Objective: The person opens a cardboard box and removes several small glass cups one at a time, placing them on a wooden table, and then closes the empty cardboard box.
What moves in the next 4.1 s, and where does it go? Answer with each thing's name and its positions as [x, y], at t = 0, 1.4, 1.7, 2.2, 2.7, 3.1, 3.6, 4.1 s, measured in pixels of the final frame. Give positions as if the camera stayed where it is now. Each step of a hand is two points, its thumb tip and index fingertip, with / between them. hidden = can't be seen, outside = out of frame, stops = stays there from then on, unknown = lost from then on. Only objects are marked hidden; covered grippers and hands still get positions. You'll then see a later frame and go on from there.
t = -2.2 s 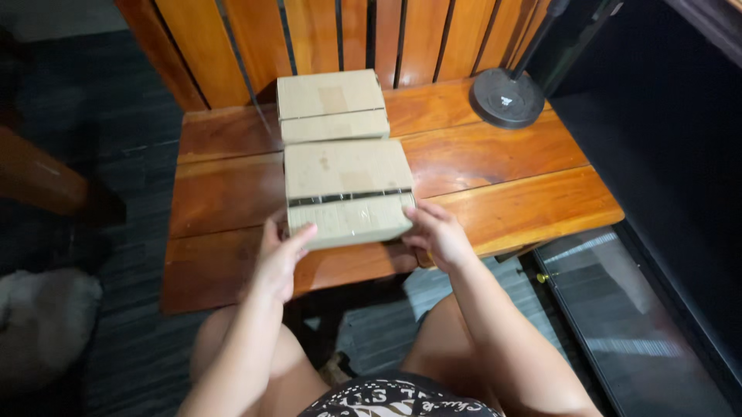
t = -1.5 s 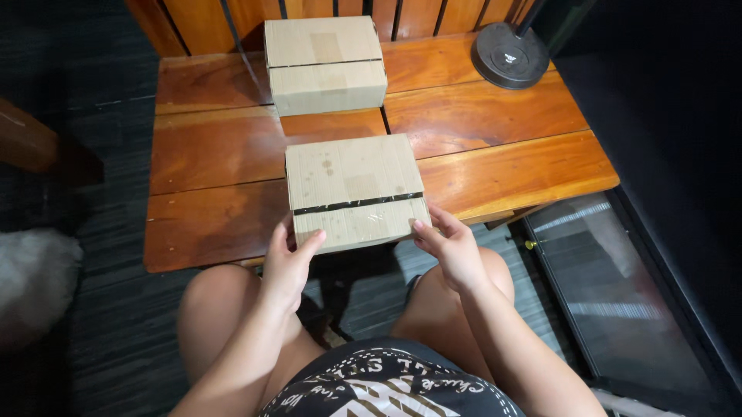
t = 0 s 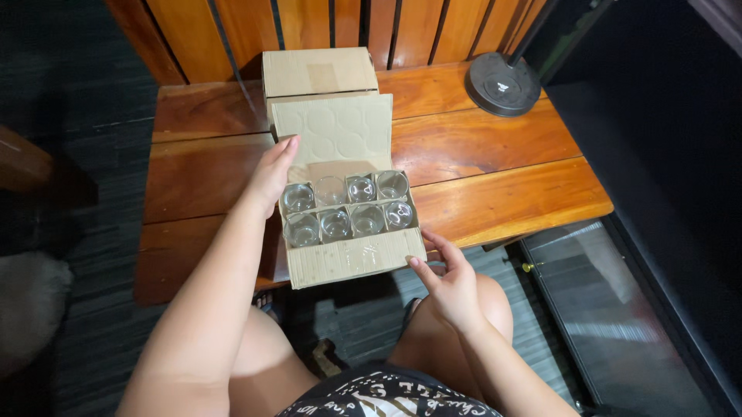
left hand: [296, 138]/[300, 136] [305, 147]/[299, 135] [300, 140]/[303, 146] [292, 141]/[298, 150] [293, 151]/[298, 156] [279, 168]/[288, 168] [287, 235]/[278, 220] [304, 277]/[295, 248]
right hand: [409, 259]/[424, 230] [411, 258]/[424, 228] [411, 257]/[424, 228] [416, 250]/[425, 229] [418, 238]/[423, 234] [421, 232]/[422, 230] [422, 232]/[417, 230] [424, 239]/[423, 240]

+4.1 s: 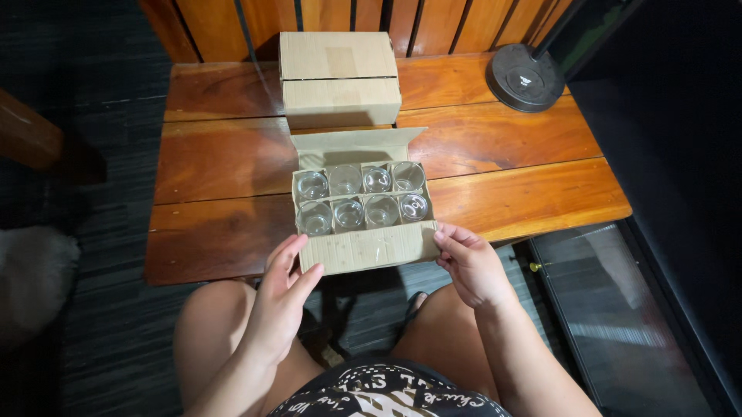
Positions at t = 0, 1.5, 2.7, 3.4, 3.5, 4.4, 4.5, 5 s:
left hand: [316, 267]/[306, 237] [314, 351]/[316, 349] [392, 285]/[394, 268] [415, 258]/[405, 227] stops
right hand: [437, 235]/[436, 235] [454, 306]/[452, 317] [429, 259]/[435, 223] [422, 261]/[427, 219] [419, 262]/[426, 219] [420, 260]/[431, 223] stops

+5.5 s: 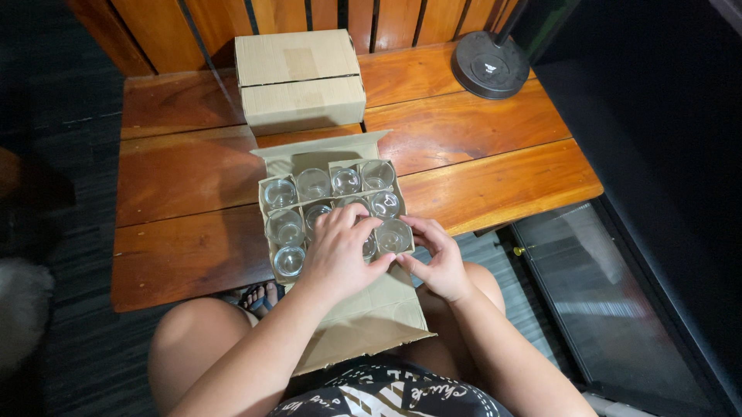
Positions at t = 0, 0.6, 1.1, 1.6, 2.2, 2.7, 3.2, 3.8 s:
small clear glass cup: [393, 237] [394, 236] [393, 237] [397, 231] [502, 174] [544, 138] [550, 107] [554, 92]
left hand: [390, 258]/[379, 225] [389, 257]/[378, 225] [388, 258]/[378, 226] [392, 252]/[383, 219] [504, 189]/[495, 151] [541, 152]/[528, 133] [542, 123]/[536, 109] [534, 126]/[532, 99]
right hand: [397, 256]/[404, 220] [397, 256]/[405, 221] [396, 258]/[401, 220] [401, 256]/[407, 218] [485, 202]/[515, 161] [525, 153]/[562, 127] [531, 116]/[566, 98] [535, 103]/[568, 85]

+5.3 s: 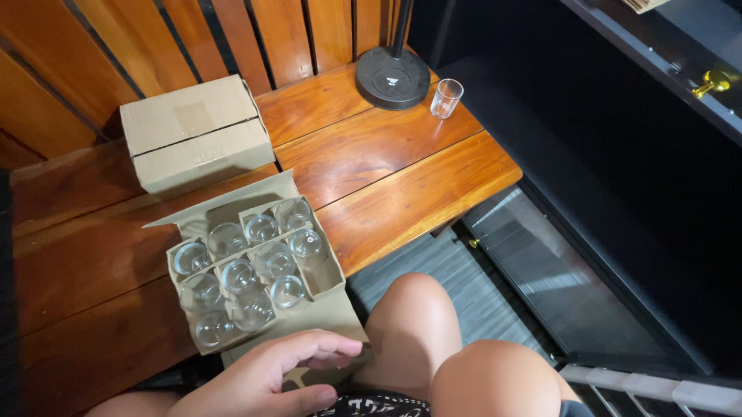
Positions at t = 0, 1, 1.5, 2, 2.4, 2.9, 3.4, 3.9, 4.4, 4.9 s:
left hand: [334, 393]/[358, 349] [275, 312]/[270, 292] [284, 313]/[272, 287] stops

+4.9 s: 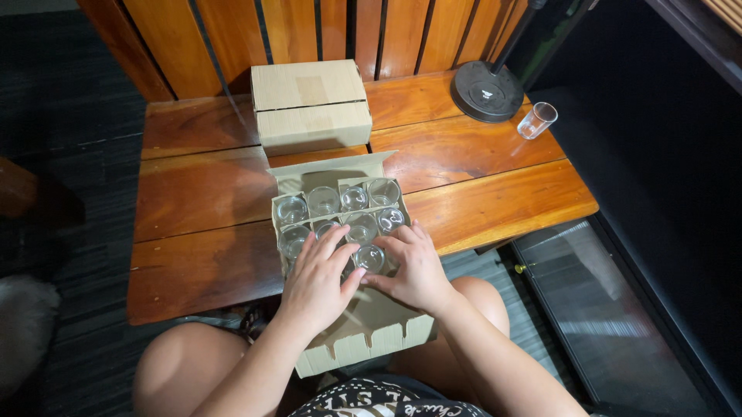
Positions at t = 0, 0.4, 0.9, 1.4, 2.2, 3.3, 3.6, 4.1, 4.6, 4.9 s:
small clear glass cup: [369, 258] [376, 254] [441, 230] [506, 202] [506, 147] [513, 122] stops
left hand: [363, 270]/[357, 249] [370, 265]/[365, 242] [419, 221]/[415, 206] [520, 191]/[487, 203] [507, 161]/[496, 138] [512, 141]/[500, 122] [515, 139]/[502, 122] [518, 135]/[505, 120] [523, 152]/[519, 138] [526, 206]/[528, 187]
right hand: [363, 283]/[376, 245] [367, 279]/[381, 239] [421, 251]/[444, 216] [491, 220]/[529, 196] [494, 165]/[519, 148] [506, 133]/[524, 121] [507, 132]/[525, 124] [504, 128]/[525, 123] [501, 136]/[524, 127] [509, 144]/[521, 140]

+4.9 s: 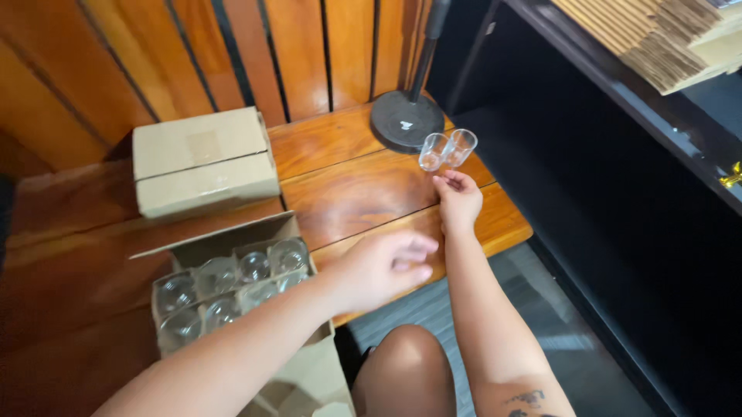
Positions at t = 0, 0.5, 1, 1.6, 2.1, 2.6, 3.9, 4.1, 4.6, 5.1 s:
small clear glass cup: hidden [239, 352] [239, 352] [238, 353] [238, 352] [237, 352] [240, 346] [239, 348] [235, 336] [334, 270]
left hand: [427, 272]/[432, 244] [227, 347]/[226, 325] [197, 390]/[203, 351] [215, 385]/[214, 344] [215, 386]/[210, 347] [213, 390]/[207, 347] [216, 384]/[208, 345] [215, 384]/[207, 346] [213, 378]/[199, 327] [324, 302]/[306, 253]
right hand: [433, 178]/[445, 171] [341, 260]/[345, 256] [246, 381]/[235, 356] [240, 383]/[232, 345] [240, 381]/[233, 342] [241, 378]/[235, 341] [243, 379]/[237, 336] [240, 382]/[232, 339] [231, 379]/[231, 324] [317, 309]/[341, 251]

